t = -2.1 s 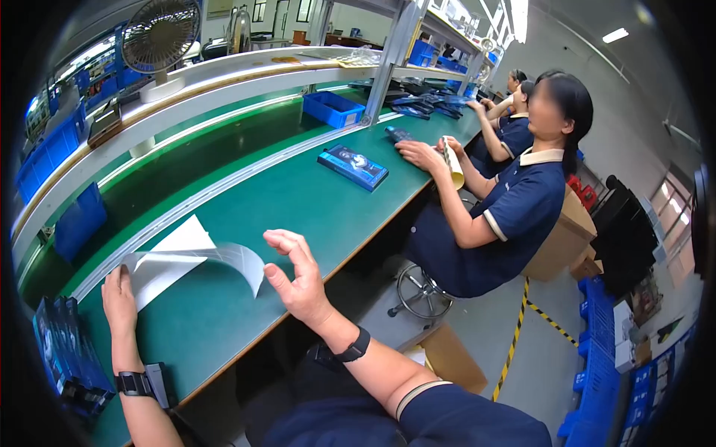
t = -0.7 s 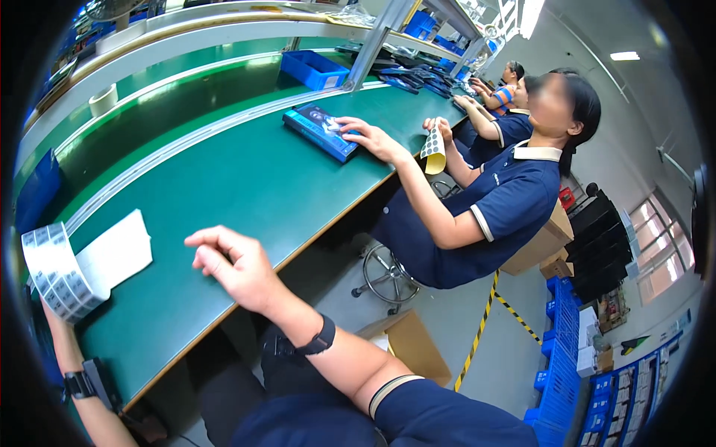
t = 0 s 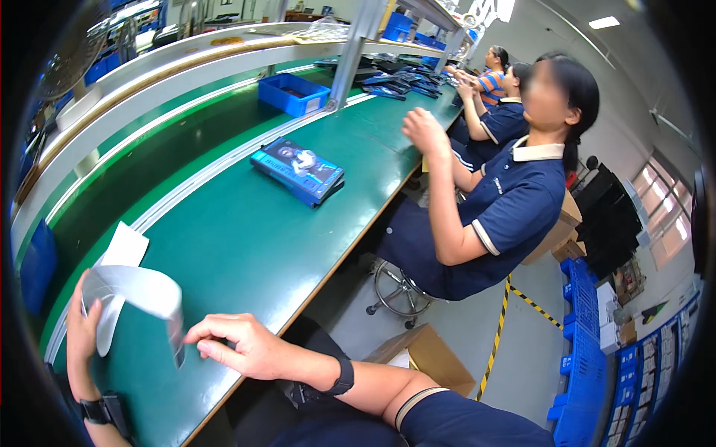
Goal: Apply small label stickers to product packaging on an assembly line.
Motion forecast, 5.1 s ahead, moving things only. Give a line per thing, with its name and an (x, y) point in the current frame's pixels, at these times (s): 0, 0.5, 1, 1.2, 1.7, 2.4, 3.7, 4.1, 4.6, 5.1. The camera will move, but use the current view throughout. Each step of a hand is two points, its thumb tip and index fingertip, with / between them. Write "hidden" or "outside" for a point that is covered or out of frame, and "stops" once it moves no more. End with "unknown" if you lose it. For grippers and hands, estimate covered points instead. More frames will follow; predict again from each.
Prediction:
label sticker sheet strip: (129, 288) (104, 266) (161, 293) (158, 299) (143, 228) (158, 269) (170, 278) (170, 279) (222, 225) (183, 205)
blue product box: (298, 168) (298, 168) (298, 168) (287, 170) (209, 284) (205, 309) stops
left hand: (99, 305)/(89, 277) (60, 281)/(74, 277) (137, 323)/(112, 275) (129, 315)/(128, 294) (111, 187)/(119, 170) (118, 193)/(123, 167) (167, 241)/(168, 246) (174, 245)/(171, 228) (173, 296)/(180, 222) (166, 238)/(168, 198)
right hand: (203, 344)/(190, 338) (210, 349)/(193, 336) (333, 177)/(349, 151) (321, 186)/(320, 169) (256, 304)/(251, 273) (174, 274)/(180, 203) (199, 250)/(195, 237) (209, 242)/(206, 233) (300, 156)/(303, 154) (206, 248)/(208, 199)

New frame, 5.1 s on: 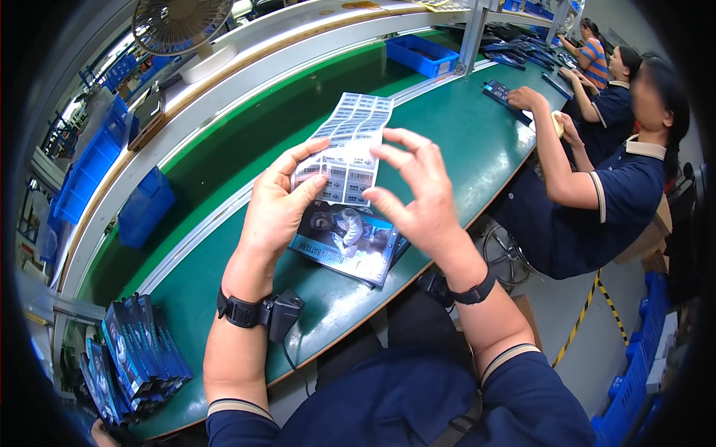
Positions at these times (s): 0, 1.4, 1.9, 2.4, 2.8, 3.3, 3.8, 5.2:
label sticker sheet strip: (347, 151) (343, 167) (359, 172) (344, 173) (342, 170) (319, 179) (315, 177) (258, 212)
left hand: (328, 179)/(328, 144) (320, 210)/(325, 210) (351, 201)/(351, 200) (353, 189)/(353, 192) (350, 185)/(348, 188) (352, 187)/(353, 191) (349, 178)/(356, 190) (333, 284)/(369, 200)
right hand: (369, 190)/(379, 147) (360, 219)/(359, 213) (378, 206)/(373, 189) (387, 201)/(383, 187) (421, 168)/(433, 152) (373, 196)/(356, 170) (380, 203)/(371, 169) (440, 186)/(463, 139)

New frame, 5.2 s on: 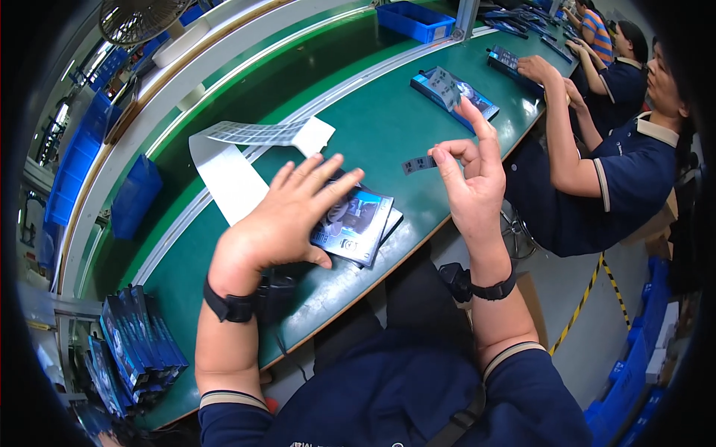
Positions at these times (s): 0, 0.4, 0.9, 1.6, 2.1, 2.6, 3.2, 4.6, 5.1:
blue product box: (349, 221) (348, 222) (336, 237) (338, 236) (342, 231) (373, 218) (307, 146) (324, 173) (324, 173)
blue product box: (386, 227) (386, 227) (386, 227) (386, 227) (386, 227) (386, 227) (386, 227) (361, 231) (374, 196)
left hand: (322, 263)/(356, 172) (368, 268)/(376, 181) (371, 277)/(369, 188) (380, 285)/(372, 190) (373, 272)/(390, 227) (399, 279)/(409, 232) (343, 173)/(364, 140) (380, 278)/(405, 244) (375, 237)/(406, 185)
right hand: (435, 154)/(459, 102) (429, 167)/(454, 112) (405, 200)/(409, 143) (403, 203)/(402, 152) (408, 192)/(423, 140) (397, 189)/(408, 132) (409, 191)/(427, 142) (408, 188)/(410, 151) (377, 208)/(388, 155)

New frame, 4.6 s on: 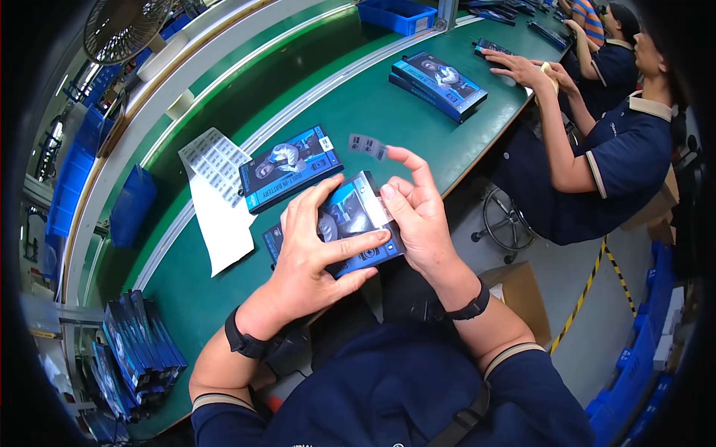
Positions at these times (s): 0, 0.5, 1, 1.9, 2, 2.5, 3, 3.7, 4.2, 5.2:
blue product box: (339, 227) (353, 190) (289, 155) (266, 163) stops
blue product box: (440, 82) (440, 82) (434, 80) (357, 219) (342, 223) (324, 239) (314, 238) (313, 240) (329, 232) (257, 163)
blue product box: (433, 95) (433, 95) (426, 93) (362, 240) (347, 244) (334, 261) hidden hidden (264, 262) (319, 243)
left hand: (363, 273)/(384, 238) (355, 232)/(380, 179) (307, 193)/(316, 130) (347, 267)/(350, 191) (336, 273)/(334, 198) (320, 296)/(321, 208) (362, 265)/(344, 197) (360, 264)/(355, 208) (365, 277)/(373, 235) (281, 184)/(288, 134)
right hand: (385, 182)/(388, 144) (358, 204)/(368, 150) (448, 121)/(477, 62) (388, 251)/(403, 168) (370, 255)/(382, 174) (377, 236)/(380, 164) (379, 191)/(386, 191) (375, 194)/(383, 193) (374, 192)/(373, 163) (362, 215)/(358, 172)

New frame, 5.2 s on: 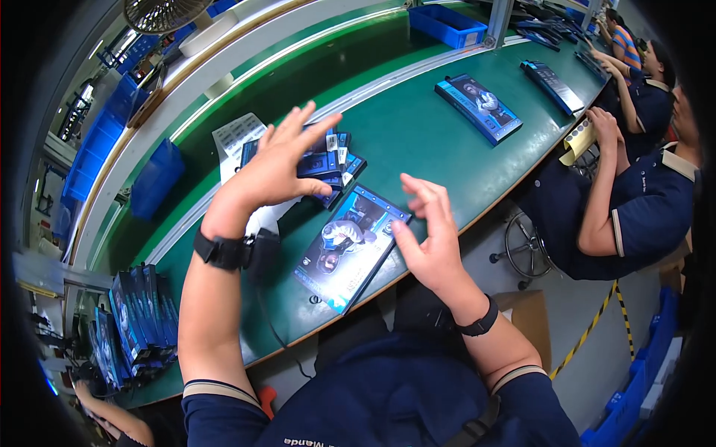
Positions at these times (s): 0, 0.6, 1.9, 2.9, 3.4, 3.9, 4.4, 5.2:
label sticker sheet strip: (237, 151) (256, 188) (259, 211) (234, 216) (242, 214) (265, 225) (264, 224) (245, 220)
blue product box: (296, 156) (282, 148) stops
blue product box: (350, 248) (333, 256) (319, 282) stops
left hand: (317, 181)/(330, 131) (240, 161)/(223, 149) (237, 197)/(222, 156) (294, 235)/(295, 226) (294, 231)/(294, 228) (275, 219)/(277, 225) (277, 219)/(277, 228) (299, 226)/(301, 227)
right hand: (396, 225)/(399, 182) (372, 267)/(371, 237) (318, 230)/(303, 175) (325, 228)/(315, 215) (327, 229)/(327, 218) (320, 231)/(316, 214) (326, 233)/(327, 225) (325, 221)/(293, 189)

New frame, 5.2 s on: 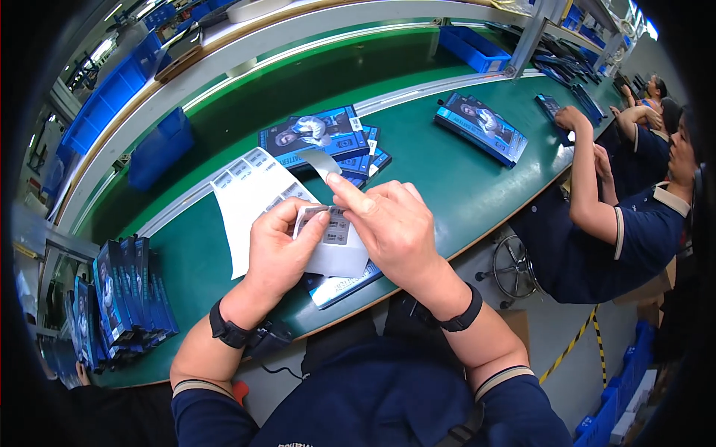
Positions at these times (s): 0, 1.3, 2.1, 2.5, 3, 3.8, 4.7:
label sticker sheet strip: (274, 201) (261, 188) (239, 196) stops
blue product box: (341, 283) (341, 283) (366, 248) (363, 247) (363, 248) (402, 242) (321, 130)
left hand: (324, 216)/(325, 218) (321, 243)/(316, 194) (398, 279)/(402, 212) (383, 280)/(397, 219) (384, 282)/(396, 218) (403, 289)/(425, 252) (314, 178)/(348, 131)
right hand: (352, 214)/(335, 176) (411, 182)/(417, 135) (421, 209)/(426, 165) (427, 214)/(434, 175) (421, 220)/(425, 185) (433, 213)/(451, 164) (493, 162)/(554, 119)

